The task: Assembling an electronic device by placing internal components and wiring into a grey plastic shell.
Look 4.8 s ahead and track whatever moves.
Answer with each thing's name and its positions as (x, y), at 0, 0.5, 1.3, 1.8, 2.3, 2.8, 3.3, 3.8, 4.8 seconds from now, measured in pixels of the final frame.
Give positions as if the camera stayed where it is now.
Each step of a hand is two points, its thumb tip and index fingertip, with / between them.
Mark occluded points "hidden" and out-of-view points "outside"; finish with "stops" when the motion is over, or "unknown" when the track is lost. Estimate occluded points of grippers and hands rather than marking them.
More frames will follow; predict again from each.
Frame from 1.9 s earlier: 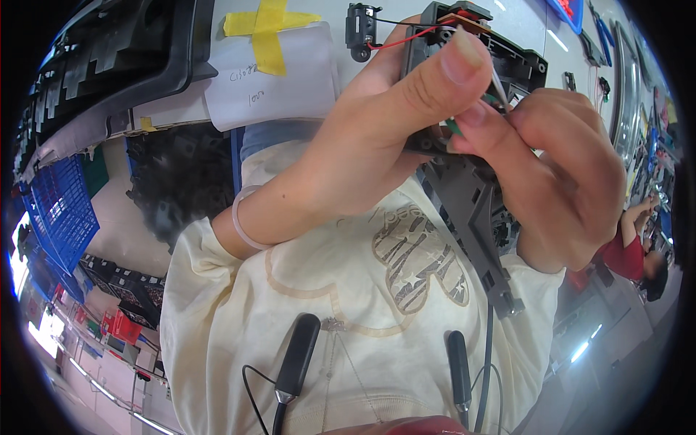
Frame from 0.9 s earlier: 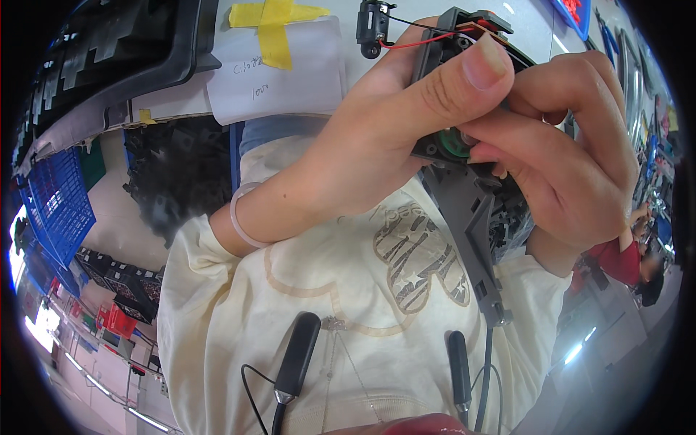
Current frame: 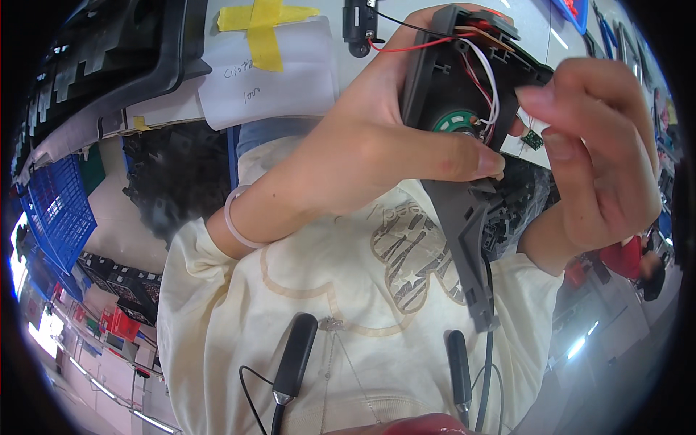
grey plastic shell with orange buttons: (462, 89) (457, 93) (460, 98) (454, 95) (468, 109) (440, 74) (434, 84) (434, 81) (429, 137)
round green speaker: (457, 127) (458, 130) (463, 135) (457, 131) (459, 143) (433, 114) (429, 125) (429, 118) (415, 179)
small black wired module: (359, 24) (358, 28) (368, 29) (359, 29) (388, 38) (541, 78) (517, 72) (504, 74) (501, 116)
left hand: (475, 158)/(518, 68) (484, 142)/(482, 32) (502, 137)/(491, 26) (488, 143)/(472, 31) (489, 176)/(501, 68) (475, 147)/(464, 7) (468, 152)/(460, 14) (465, 148)/(463, 24) (435, 208)/(472, 52)
right hand: (518, 130)/(527, 82) (498, 93)/(507, 68) (498, 103)/(514, 87) (491, 101)/(499, 76) (528, 42)/(481, 7) (558, 75)/(554, 30) (516, 69)/(528, 29) (505, 70)/(515, 41) (498, 144)/(528, 106)

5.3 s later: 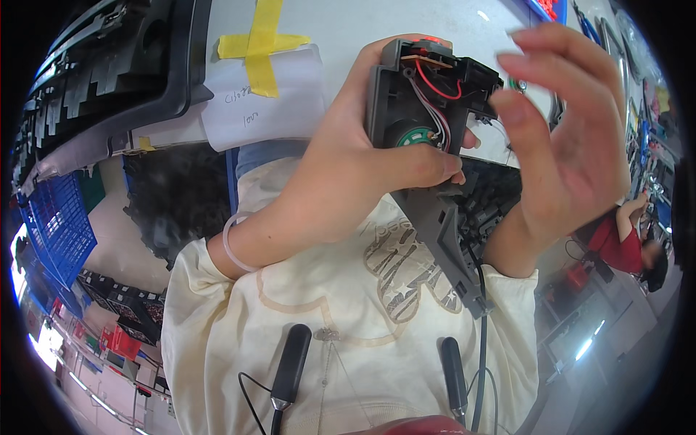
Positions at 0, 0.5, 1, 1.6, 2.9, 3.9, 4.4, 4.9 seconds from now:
grey plastic shell with orange buttons: (419, 109) (416, 109) (420, 103) (425, 121) (438, 130) (438, 84) (390, 29) (412, 47)
round green speaker: (415, 140) (424, 139) (421, 136) (422, 157) (428, 168) (423, 112) (371, 67) (393, 81)
small black wired module: (478, 85) (474, 84) (474, 84) (492, 93) (500, 111) (467, 72) hidden hidden
left hand: (448, 167)/(437, 50) (450, 166)/(437, 59) (446, 166)/(440, 67) (456, 186)/(441, 54) (463, 198)/(456, 69) (440, 146)/(441, 43) (381, 81)/outside (400, 98)/outside
right hand: (478, 82)/(494, 44) (454, 114)/(445, 80) (453, 101)/(455, 44) (472, 114)/(481, 62) (496, 111)/(504, 80) (621, 180)/(622, 178) (494, 202)/(502, 203) (478, 197)/(488, 196)

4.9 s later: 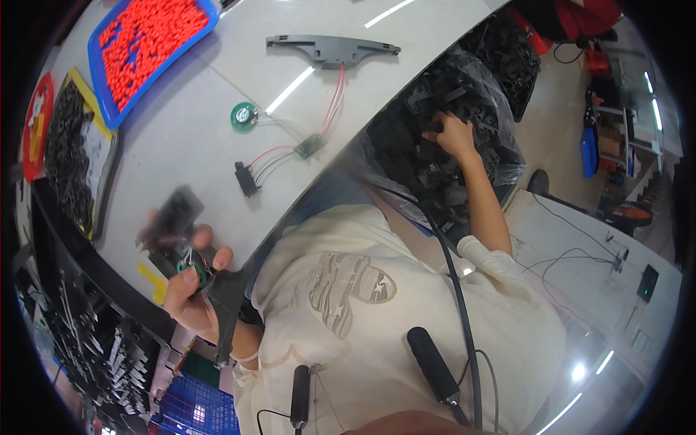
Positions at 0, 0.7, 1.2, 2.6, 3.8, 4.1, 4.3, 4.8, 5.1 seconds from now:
grey plastic shell with orange buttons: (176, 241) (175, 283) (165, 284) (174, 264) (171, 279) (160, 297) (151, 298) (181, 284) (168, 282)
grey plastic shell cover: hidden (185, 104) (157, 160) (143, 270) (187, 287) (184, 292) (171, 309) (193, 305) (185, 307)
round green speaker: (190, 269) (188, 300) (177, 294) (189, 274) hidden hidden hidden hidden hidden
small black wired module: hidden (165, 262) (154, 257) hidden hidden hidden hidden (169, 273) (170, 287)
left hand: (195, 281)/(150, 209) (191, 313)/(154, 247) (180, 309)/(146, 241) (191, 294)/(157, 222) (204, 319)/(137, 235) (148, 338)/(148, 225) (148, 350)/(147, 232) (231, 348)/(152, 264) (213, 357)/(153, 266)
right hand: (429, 130)/(437, 118) (197, 76)/(171, 88) (173, 118)/(133, 155) (171, 299)/(81, 222) (234, 270)/(146, 311) (234, 289)/(149, 314) (217, 299)/(164, 314) (211, 350)/(176, 218) (244, 361)/(162, 260)

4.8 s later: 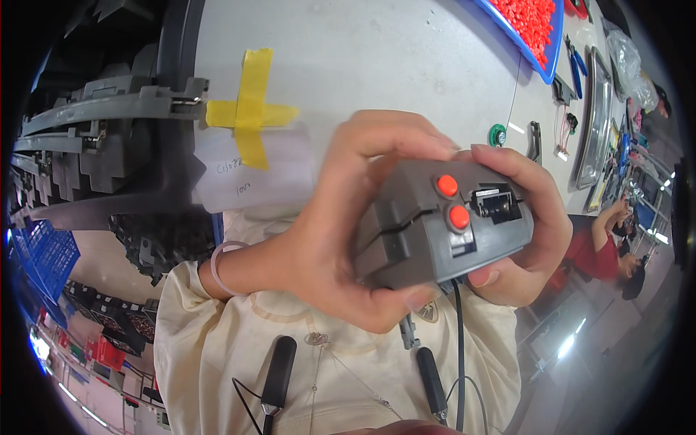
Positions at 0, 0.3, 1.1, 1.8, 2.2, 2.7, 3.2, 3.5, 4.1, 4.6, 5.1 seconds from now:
grey plastic shell with orange buttons: (424, 196) (442, 185) (425, 303) (443, 322) (441, 317) (433, 315) (431, 319) (428, 331) (425, 312) (425, 298) (423, 295)
grey plastic shell cover: (451, 245) (444, 239) (372, 320) (403, 322) (397, 316) (396, 311) (391, 311) (395, 312) (388, 298) (387, 294) (379, 296)
small black wired module: (495, 204) (493, 220) (405, 340) hidden hidden hidden hidden hidden hidden hidden hidden
left hand: (423, 314)/(435, 137) (419, 321)/(424, 134) (356, 232)/(441, 254) (426, 263)/(453, 277) (423, 249)/(448, 266) (421, 246)/(445, 266) (418, 246)/(444, 271) (420, 247)/(445, 274) (416, 226)/(428, 254) (421, 231)/(433, 268) (417, 229)/(439, 261)
right hand: (476, 317)/(481, 148) (451, 335)/(498, 185) (434, 303)/(418, 319) (424, 344)/(437, 340) (425, 343)/(436, 344) (423, 359)/(435, 340) (424, 366)/(439, 343) (419, 363)/(438, 333) (421, 351)/(439, 326) (440, 369)/(441, 331) (431, 361)/(425, 333)

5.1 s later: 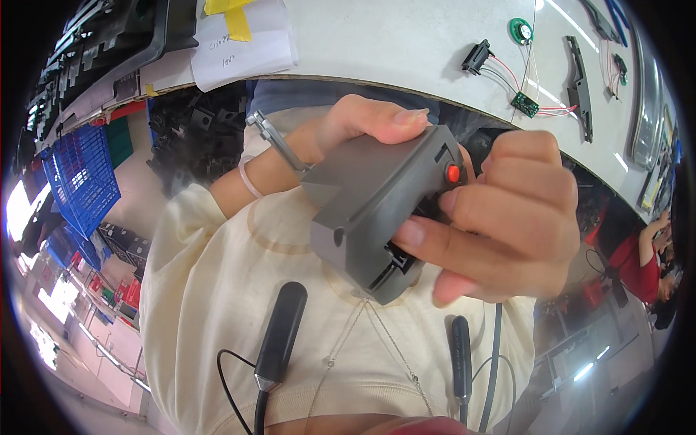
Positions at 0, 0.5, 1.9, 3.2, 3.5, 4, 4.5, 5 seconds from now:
grey plastic shell with orange buttons: (430, 212) (413, 252) (406, 106) (454, 51) (415, 60) (408, 49) (406, 56) (423, 81)
grey plastic shell cover: (370, 201) (375, 197) (324, 120) (329, 15) (316, 12) (334, 7) (329, 18) (348, 38)
blue-handled cutters: hidden hidden hidden hidden (618, 112) (589, 75) (566, 90) (547, 71)
small black wired module: hidden hidden (401, 135) (405, 36) (382, 22) (401, 16) (398, 25) (402, 50)
left hand: (421, 114)/(456, 172) (419, 106)/(443, 156) (231, 5)/(387, 19) unknown
right hand: (409, 293)/(397, 228) (387, 311)/(402, 226) (440, 246)/(465, 25) unknown

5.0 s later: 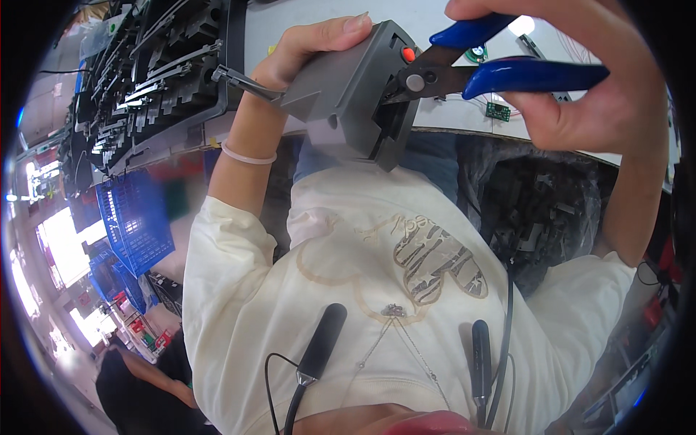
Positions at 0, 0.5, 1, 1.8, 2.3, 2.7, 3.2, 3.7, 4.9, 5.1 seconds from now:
grey plastic shell with orange buttons: (397, 114) (395, 160) (392, 127) (375, 110) (379, 117) (395, 127) (408, 111) (387, 74) (378, 106) (382, 108)
grey plastic shell cover: (339, 96) (352, 132) (338, 122) (319, 112) (327, 117) (342, 127) (349, 113) (335, 82) (346, 136) (349, 138)
blue-handled cutters: (457, 65) (448, 88) (498, 42) (436, 114) (440, 129) (450, 134) (459, 121) (468, 89) (440, 123) (437, 127)
small black wired module: (372, 95) (374, 113) (377, 134) (366, 119) (371, 126) (388, 136) (405, 116) (385, 78) (386, 135) (390, 138)
left hand: (355, 26)/(385, 48) (378, 64)/(428, 112) (340, 58)/(406, 101) (314, 45)/(391, 80) (323, 58)/(394, 86) (343, 66)/(409, 97) (332, 45)/(389, 62) (311, 32)/(380, 45) (320, 103)/(357, 64) (325, 106)/(359, 70)
right hand: (503, 101)/(476, 44) (507, 136)/(470, 83) (508, 70)/(487, 14) (477, 119)/(445, 68) (473, 127)/(432, 84) (480, 112)/(456, 87) (486, 98)/(469, 85) (480, 119)/(458, 59) (489, 156)/(463, 92) (489, 156)/(464, 92)

